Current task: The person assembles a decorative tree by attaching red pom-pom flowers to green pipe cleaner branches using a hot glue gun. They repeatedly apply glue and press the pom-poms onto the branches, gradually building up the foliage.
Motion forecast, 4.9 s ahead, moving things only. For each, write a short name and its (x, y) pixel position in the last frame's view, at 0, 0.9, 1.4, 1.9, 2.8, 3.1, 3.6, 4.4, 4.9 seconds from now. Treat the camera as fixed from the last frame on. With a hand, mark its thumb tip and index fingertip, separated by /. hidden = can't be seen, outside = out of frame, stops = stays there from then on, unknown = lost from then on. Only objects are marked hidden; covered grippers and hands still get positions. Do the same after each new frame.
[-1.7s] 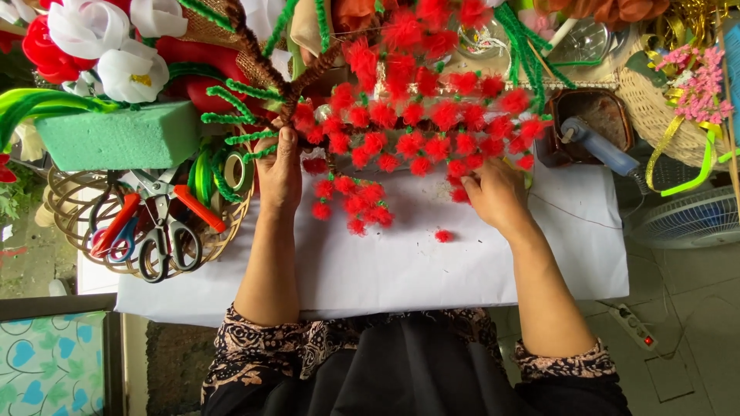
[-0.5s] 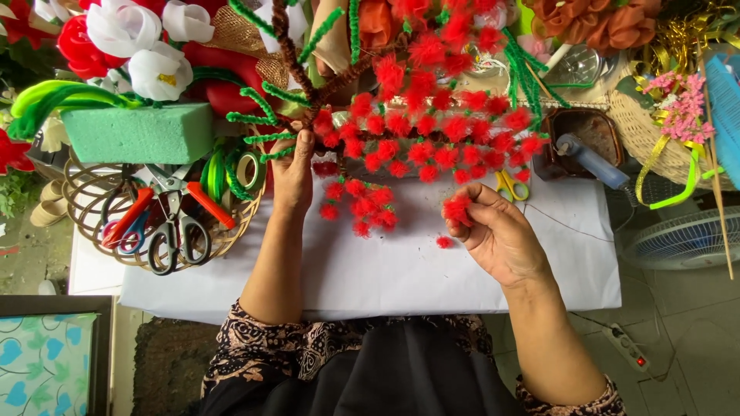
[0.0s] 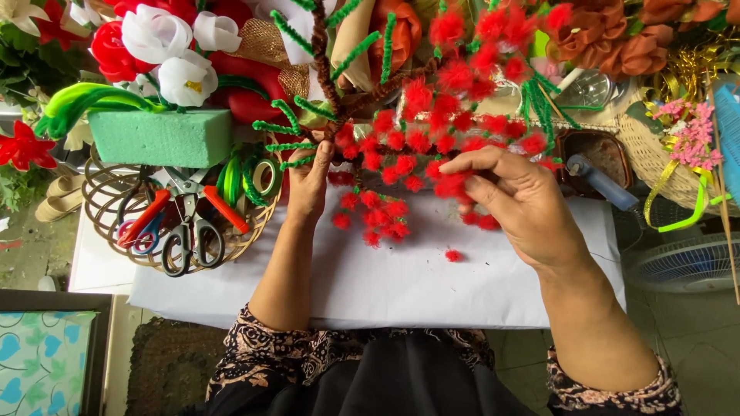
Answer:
red pom-pom flower: (451, 185) (442, 165) (446, 160) (448, 154) (380, 76) (376, 76) (376, 74) (377, 77) (385, 81)
left hand: (325, 148)/(334, 166) (327, 148)/(336, 162) (327, 149)/(337, 165) (326, 149)/(330, 170) (324, 149)/(337, 162) (325, 151)/(331, 171) (324, 152)/(310, 182) (324, 151)/(318, 180) (327, 151)/(319, 181)
right hand: (465, 184)/(452, 162) (443, 171)/(442, 141) (452, 160)/(443, 137) (450, 154)/(445, 136) (390, 70)/(390, 50) (389, 75)/(387, 44) (388, 78)/(386, 35) (390, 80)/(385, 15) (431, 104)/(418, 107)

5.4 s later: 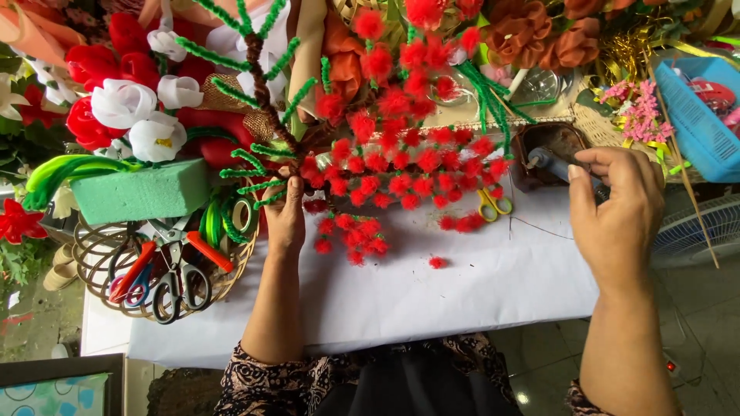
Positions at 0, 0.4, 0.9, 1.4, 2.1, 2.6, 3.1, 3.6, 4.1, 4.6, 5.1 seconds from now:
pipe cleaner tree with red pom-poms: (345, 143) (346, 145) (351, 143) (367, 139) (380, 135) stops
red pom-pom flower: (331, 107) (333, 110) (341, 108) (362, 102) (384, 108) (390, 110) stops
blue hot glue gun: (560, 169) (556, 164) (554, 160) (629, 150) (510, 143) (449, 124) (445, 119) (443, 119) (442, 117) (442, 114) (450, 116)
left hand: (295, 176)/(291, 205) (294, 180)/(295, 197) (301, 180)/(304, 193) (312, 175)/(308, 202) (326, 173)/(332, 185) (330, 178)/(341, 177) (330, 181)/(340, 182) (329, 179)/(340, 178) stops
right hand: (575, 170)/(580, 161) (549, 175)/(569, 158) (555, 171)/(575, 163) (597, 185)/(649, 149) (491, 168)/(522, 136) (442, 137)/(462, 122) (436, 127)/(460, 121) (434, 127)/(459, 124) (434, 126)/(462, 123) (433, 124)/(463, 122) (440, 124)/(467, 121)

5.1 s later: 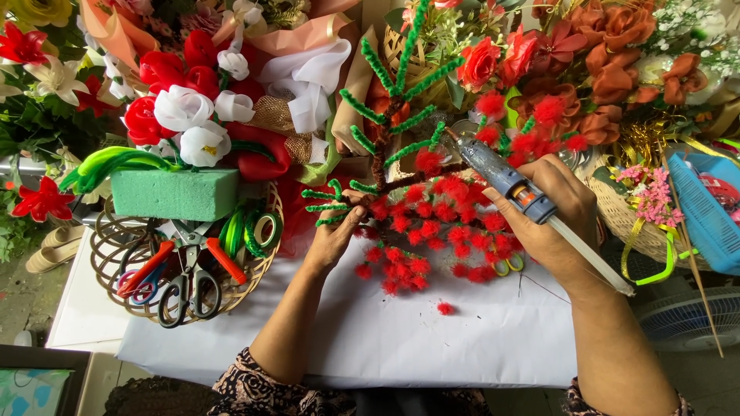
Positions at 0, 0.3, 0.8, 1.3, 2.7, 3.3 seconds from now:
red pom-pom flower: (429, 162) (429, 162) (429, 162) (428, 161) (407, 148) (406, 146)
blue hot glue gun: (503, 179) (497, 176) (496, 174) (523, 186) (580, 232) (593, 248)
left hand: (360, 213)/(370, 211) (361, 213)/(370, 214) (360, 213)/(368, 216) (362, 207)/(358, 226) (355, 205)/(356, 224) (355, 203)/(343, 231)
right hand: (490, 184)/(517, 185) (485, 183)/(513, 185) (485, 183)/(514, 185) (498, 201)/(530, 183) (569, 237)/(583, 235) (550, 303)/(550, 297)

